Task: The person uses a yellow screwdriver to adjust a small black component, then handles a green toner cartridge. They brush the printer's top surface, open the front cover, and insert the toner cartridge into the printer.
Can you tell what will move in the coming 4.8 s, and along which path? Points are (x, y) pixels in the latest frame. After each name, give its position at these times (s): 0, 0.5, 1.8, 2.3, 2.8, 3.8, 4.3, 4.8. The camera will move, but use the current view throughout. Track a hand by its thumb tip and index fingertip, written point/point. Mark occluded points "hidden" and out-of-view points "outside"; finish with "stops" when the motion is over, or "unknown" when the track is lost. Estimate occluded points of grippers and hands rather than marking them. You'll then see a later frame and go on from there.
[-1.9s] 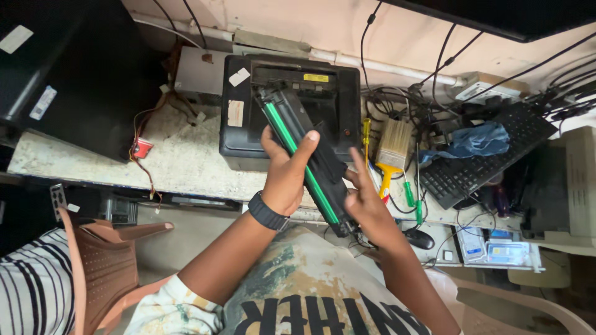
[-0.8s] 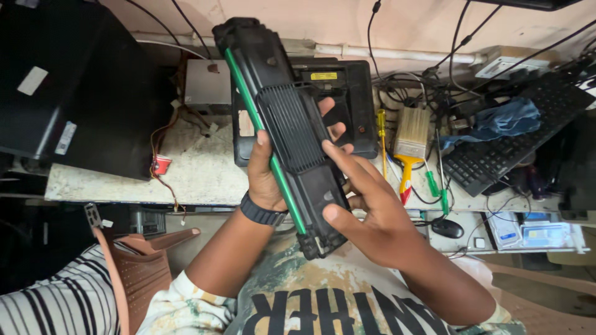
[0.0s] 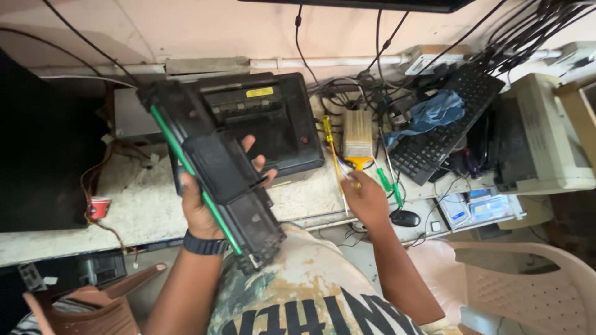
black toner cartridge with green drum: (212, 175) (223, 181) (234, 180) (246, 177) (245, 178) (249, 181) stops
long yellow screwdriver: (332, 152) (337, 148) (367, 202) (371, 222) (366, 220) (354, 231) (351, 230) (357, 233)
left hand: (180, 179)/(233, 138) (192, 179)/(236, 150) (230, 173)/(229, 154) (248, 168)/(244, 148) (248, 168)/(245, 149) (255, 174)/(242, 145) (249, 172)/(245, 151) (248, 173)/(248, 156)
right hand: (342, 180)/(349, 174) (336, 178)/(348, 174) (364, 209)/(335, 198) (371, 233)/(333, 218) (365, 230)/(330, 216) (338, 242)/(342, 241) (341, 241)/(340, 233) (342, 240)/(345, 229)

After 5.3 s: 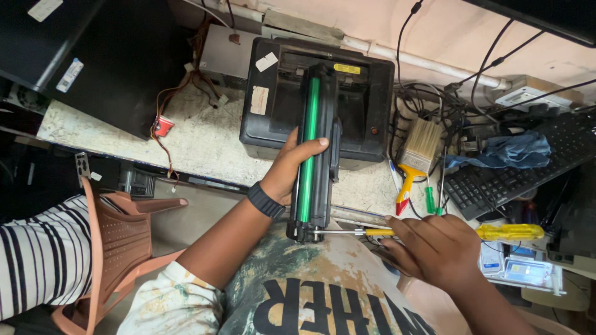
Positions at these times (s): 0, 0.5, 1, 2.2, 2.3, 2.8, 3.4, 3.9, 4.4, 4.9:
black toner cartridge with green drum: (315, 154) (313, 152) (317, 158) (325, 157) (328, 161) (336, 163) (301, 153) (295, 153) (291, 151) (278, 149)
long yellow screwdriver: (428, 233) (427, 235) (423, 240) (408, 250) (406, 250) (410, 260) (410, 260) (412, 256) (413, 252) (416, 251)
left hand: (324, 141)/(326, 129) (322, 143)/(325, 127) (327, 146)/(328, 134) (336, 160)/(322, 119) (341, 163)/(330, 122) (346, 164)/(329, 120) (292, 129)/(313, 137) (288, 133)/(295, 131) (286, 134)/(282, 124) (283, 143)/(255, 126)
right hand: (396, 235)/(394, 221) (400, 233)/(399, 228) (398, 237)/(394, 230) (377, 253)/(378, 248) (376, 256)/(377, 251) (386, 261)/(384, 261) (397, 256)/(391, 246) (395, 253)/(389, 239) (396, 247)/(389, 235) (399, 245)/(392, 238)

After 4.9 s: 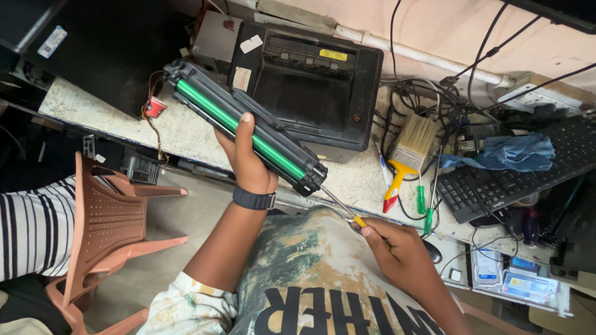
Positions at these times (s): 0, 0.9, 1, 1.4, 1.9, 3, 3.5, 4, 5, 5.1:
black toner cartridge with green drum: (246, 128) (236, 125) (236, 125) (226, 134) (205, 164) (190, 148) (193, 128) (192, 118) stops
long yellow screwdriver: (377, 236) (367, 240) (366, 239) (362, 233) (392, 190) (404, 112) (402, 133) stops
left hand: (247, 120)/(226, 105) (257, 136)/(217, 108) (256, 136)/(217, 108) (241, 142)/(204, 118) (212, 164)/(189, 145) (195, 140)/(189, 127) (211, 132)/(174, 108) (211, 126)/(177, 97) (286, 172)/(292, 163) (286, 174)/(292, 165)
right hand: (364, 231)/(360, 225) (363, 231)/(356, 248) (361, 229)/(355, 247) (357, 220)/(354, 240) (388, 178)/(382, 179) (400, 120)/(413, 112) (352, 175)/(365, 165) (326, 191)/(337, 182) (226, 179)/(247, 156) (224, 176)/(244, 156)

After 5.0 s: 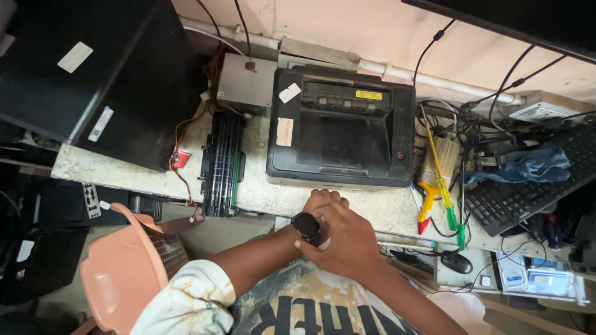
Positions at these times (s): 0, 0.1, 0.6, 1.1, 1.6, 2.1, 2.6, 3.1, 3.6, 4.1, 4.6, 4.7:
black printer output tray flap: (340, 139) (340, 139) (340, 139) (340, 139) (340, 139) (340, 139) (340, 139) (340, 139) (339, 137) (346, 194) (349, 199) (349, 199)
left hand: (336, 215)/(340, 205) (334, 217)/(339, 207) (328, 207)/(331, 199) (300, 182)/(303, 160) (319, 185)/(311, 160) (303, 182)/(279, 158) (302, 173)/(267, 154) (300, 172)/(265, 152) (298, 171)/(264, 152) (290, 176)/(263, 158) (274, 180)/(255, 162) (272, 177)/(258, 162)
right hand: (302, 245)/(318, 217) (299, 242)/(316, 218) (353, 203)/(371, 178) (398, 185)/(416, 177) (401, 186)/(412, 181) (389, 190)/(415, 174) (365, 180)/(376, 162) (356, 143)/(366, 130) (345, 118)/(370, 110) (354, 222)/(362, 213) (428, 210)/(434, 208) (442, 213)/(448, 210)

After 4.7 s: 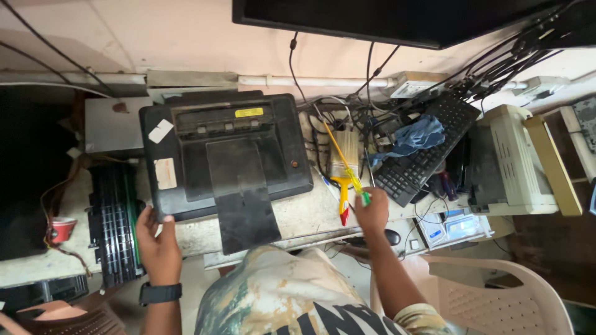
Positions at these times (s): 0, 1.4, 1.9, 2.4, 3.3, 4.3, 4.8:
yellow-handled paintbrush: (345, 172) (340, 160) (257, 169) (223, 186) (233, 221) (216, 179) (206, 182)
left hand: (170, 219)/(153, 208) (176, 209)/(162, 207) (177, 208)/(162, 203) stops
right hand: (355, 197)/(359, 193) (389, 202)/(379, 168) (300, 188)/(295, 168) (273, 209)/(271, 190) (305, 237)/(296, 223) (265, 210)/(267, 186) (253, 218)/(254, 191)

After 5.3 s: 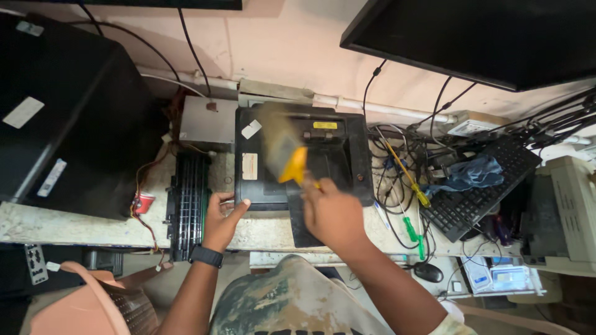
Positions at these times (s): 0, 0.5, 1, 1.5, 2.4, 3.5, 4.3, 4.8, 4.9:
yellow-handled paintbrush: (288, 156) (319, 147) (336, 147) (360, 156) (410, 169) (402, 188) stops
black printer output tray flap: (307, 223) (307, 223) (307, 223) (307, 223) (307, 223) (302, 170) stops
left hand: (247, 203)/(234, 195) (246, 205)/(233, 197) (246, 204)/(233, 196) (247, 207)/(235, 198) (243, 212)/(227, 201) (302, 172)/(283, 149) (249, 226)/(227, 209) (246, 217)/(232, 212) (246, 218)/(232, 213)
right hand: (312, 204)/(308, 184) (335, 194)/(337, 181) (350, 195)/(350, 168) (373, 202)/(373, 178) (412, 215)/(425, 204) (353, 234)/(368, 218) (362, 209)/(370, 205) (365, 204)/(371, 204) (365, 205)/(370, 205)

